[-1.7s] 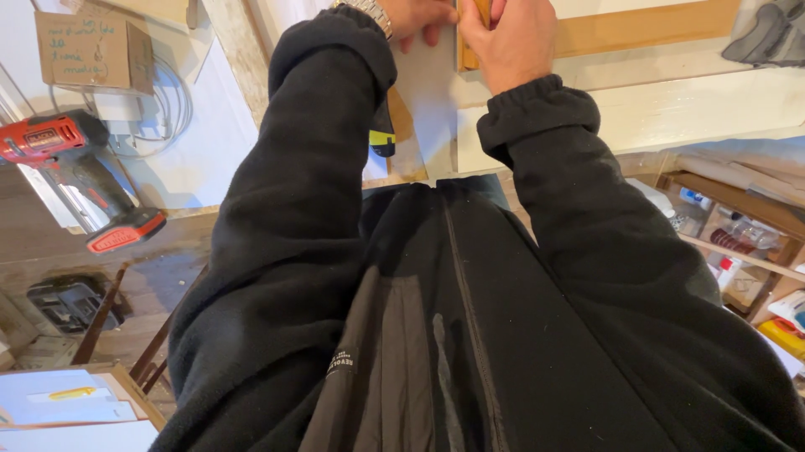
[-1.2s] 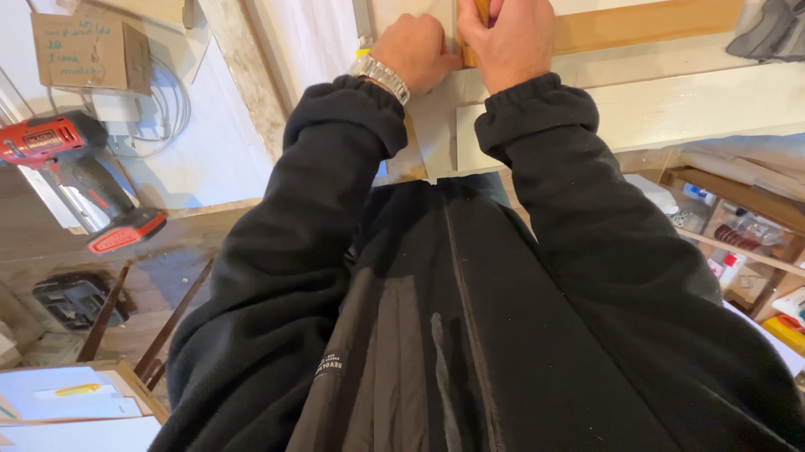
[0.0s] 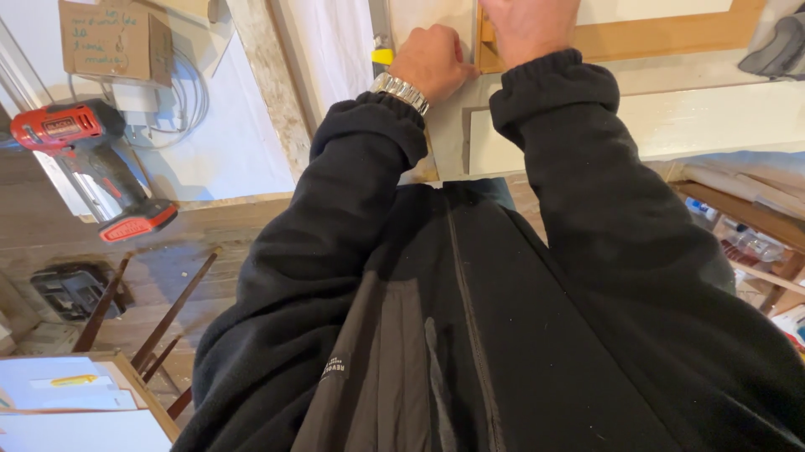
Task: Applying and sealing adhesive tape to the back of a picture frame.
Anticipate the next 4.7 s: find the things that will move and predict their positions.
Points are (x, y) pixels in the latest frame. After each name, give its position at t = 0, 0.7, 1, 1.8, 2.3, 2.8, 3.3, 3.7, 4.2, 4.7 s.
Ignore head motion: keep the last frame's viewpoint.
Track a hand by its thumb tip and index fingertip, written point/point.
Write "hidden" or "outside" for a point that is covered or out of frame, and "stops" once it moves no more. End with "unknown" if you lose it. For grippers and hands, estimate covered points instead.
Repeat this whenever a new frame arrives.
small wooden block: hidden hidden (490, 29) (577, 77) (541, 85) (547, 94) (495, 100) (490, 109) (557, 63) (554, 78)
left hand: (473, 68)/(453, 63) (471, 71)/(453, 67) (472, 70)/(452, 67) (457, 46)/(447, 55) (444, 7)/(436, 27) (444, 11)/(433, 44) (448, 9)/(434, 44) (449, 7)/(441, 31) (471, 34)/(447, 46) outside/(434, 23)

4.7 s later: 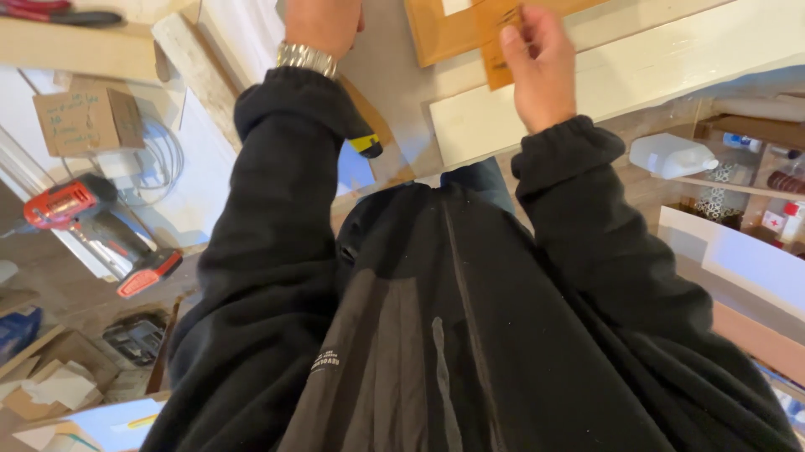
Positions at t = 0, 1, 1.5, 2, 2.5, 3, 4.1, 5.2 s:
small wooden block: (502, 44) (488, 42) (608, 9) outside (622, 4) outside outside outside
left hand: outside/(373, 25) (470, 71)/(478, 42) (585, 43)/(595, 16) (619, 34)/(636, 4) (635, 22)/outside (622, 35)/outside (630, 30)/outside (639, 42)/outside
right hand: (504, 28)/(508, 12) outside (681, 30)/outside (674, 37)/outside (669, 41)/outside (665, 43)/outside (673, 36)/outside (674, 28)/outside

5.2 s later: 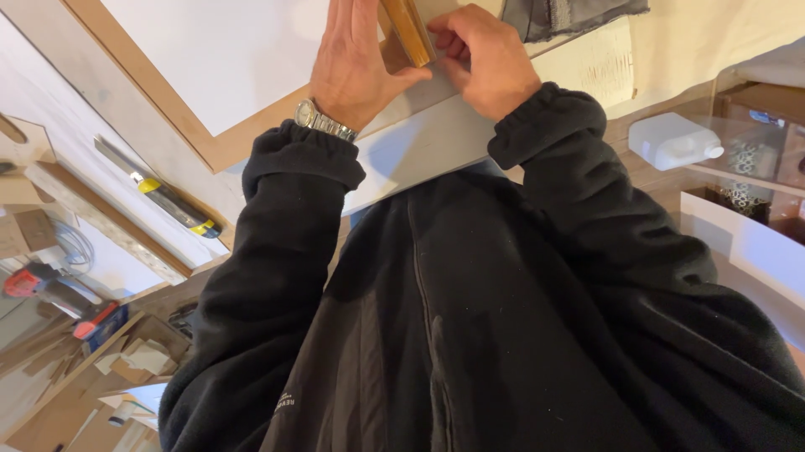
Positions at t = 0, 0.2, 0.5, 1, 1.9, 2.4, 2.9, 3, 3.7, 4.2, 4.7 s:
small wooden block: (406, 29) (405, 29) (409, 28) (409, 31) (408, 30) (407, 29) (405, 30) (405, 27) (401, 27) (400, 28) (376, 47)
left hand: (423, 71)/outside (422, 73)/outside (423, 73)/outside (427, 76)/outside (424, 67)/outside (423, 70)/outside (423, 72)/outside (423, 73)/outside (420, 70)/outside (416, 58)/outside (390, 79)/(352, 8)
right hand: (440, 60)/(435, 24) (442, 62)/(433, 24) (443, 63)/(429, 23) (444, 64)/(429, 25) (436, 52)/(440, 37) (431, 29)/(438, 26) (427, 35)/(438, 31) (424, 29)/(435, 26) (421, 25)/(432, 20) (421, 20)/(437, 13) (480, 44)/(486, 35)

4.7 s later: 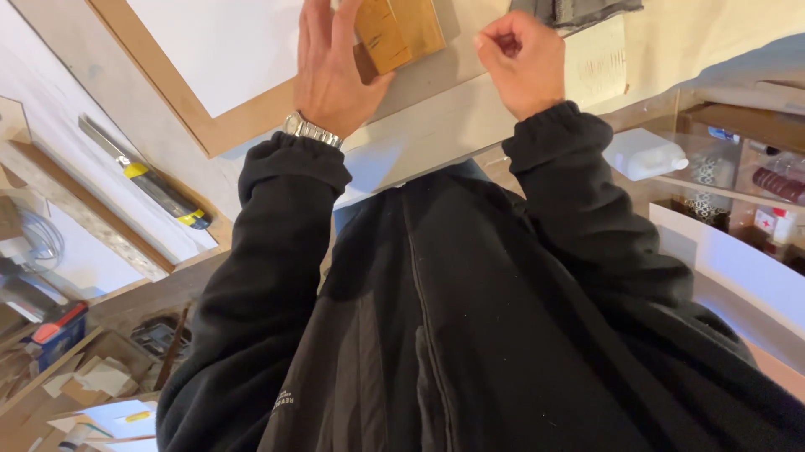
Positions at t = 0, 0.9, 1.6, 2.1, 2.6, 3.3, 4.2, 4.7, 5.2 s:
small wooden block: (381, 34) (425, 37) (371, 43) (90, 81) (128, 90) (120, 84) stops
grey cloth rag: (579, 11) (579, 11) (498, 52) (448, 78) (453, 84) (454, 65) (294, 141) (380, 92) (467, 34)
left hand: (390, 70)/outside (434, 66)/outside (349, 62)/(336, 29) (109, 118)/(63, 103) (145, 103)/(87, 86) (233, 125)/(223, 125) (214, 112)/(210, 120) (215, 104)/(210, 114) (216, 99)/(215, 108)
right hand: (479, 40)/(484, 33) (459, 68)/(453, 13) unknown

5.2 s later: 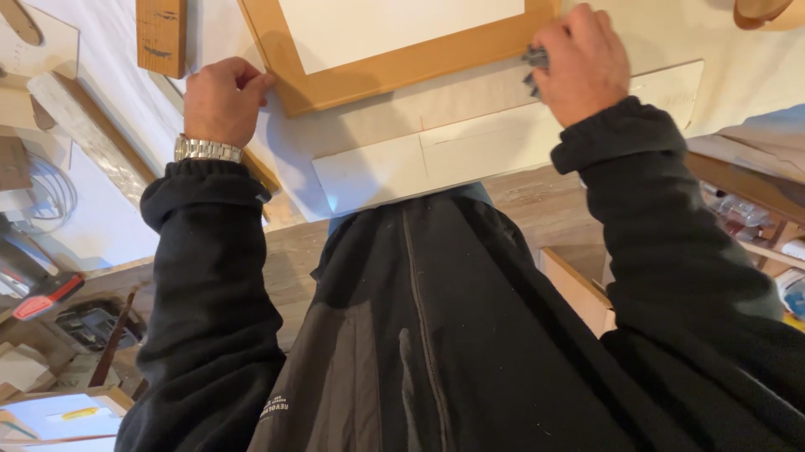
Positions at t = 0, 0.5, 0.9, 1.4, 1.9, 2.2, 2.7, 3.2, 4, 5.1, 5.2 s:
picture frame with taped white back: (402, 31) (402, 31) outside outside outside (299, 92) (383, 195) (391, 128) outside outside outside
grey cloth rag: (538, 65) (656, 30) stops
left hand: (268, 76)/(262, 85) (151, 20)/outside outside outside outside outside outside outside outside outside outside
right hand: (541, 69)/(548, 54) (533, 31)/outside outside outside (438, 8)/outside (474, 260)/(441, 190) (356, 54)/outside (499, 42)/outside outside outside outside

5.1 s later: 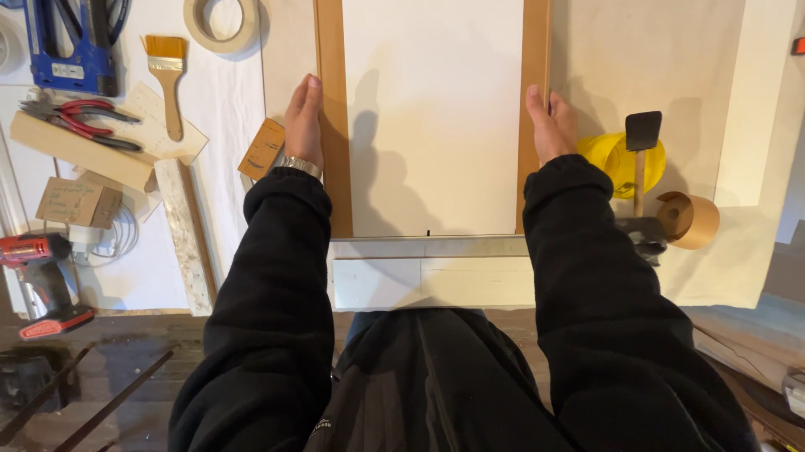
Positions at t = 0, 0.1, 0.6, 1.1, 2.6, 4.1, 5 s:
picture frame with taped white back: (434, 100) (433, 102) (430, 121) (454, 162) (474, 231) stops
roll of brown paper tape: (687, 220) (687, 220) (687, 220) (687, 220) (506, 320) (461, 312) (465, 275)
left hand: (314, 82)/(313, 79) (305, 82)/(310, 76) (301, 135)/(312, 119) (326, 251)/(341, 230) (562, 386)/(547, 337) (417, 365)/(456, 353) (390, 315)/(393, 305)
right hand: (534, 88)/(533, 90) (534, 93)/(533, 85) (529, 133)/(541, 122) (545, 270)/(562, 255) (631, 262)/(619, 244) (458, 390)/(470, 384) (451, 346)/(461, 314)

